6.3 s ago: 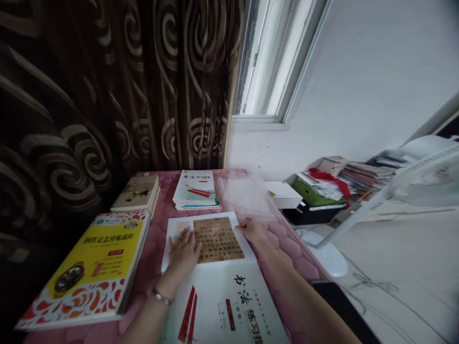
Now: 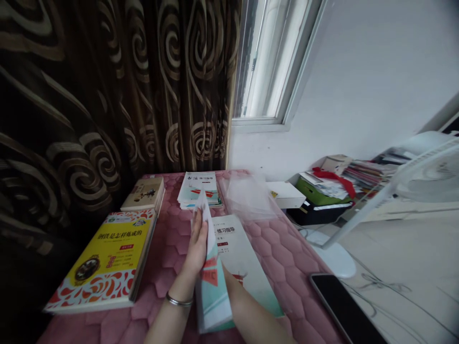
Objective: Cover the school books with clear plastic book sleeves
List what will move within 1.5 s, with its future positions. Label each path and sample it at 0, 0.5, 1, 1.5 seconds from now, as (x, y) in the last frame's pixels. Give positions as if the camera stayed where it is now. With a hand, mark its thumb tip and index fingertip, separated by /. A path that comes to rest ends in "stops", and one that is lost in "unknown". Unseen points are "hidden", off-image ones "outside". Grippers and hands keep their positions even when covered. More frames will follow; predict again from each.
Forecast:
white and teal calligraphy workbook: (211, 256) (232, 265) (234, 260) (228, 267)
left hand: (203, 222)/(199, 210) (237, 234)/(230, 218) (196, 239)/(194, 232) (200, 246)/(200, 233)

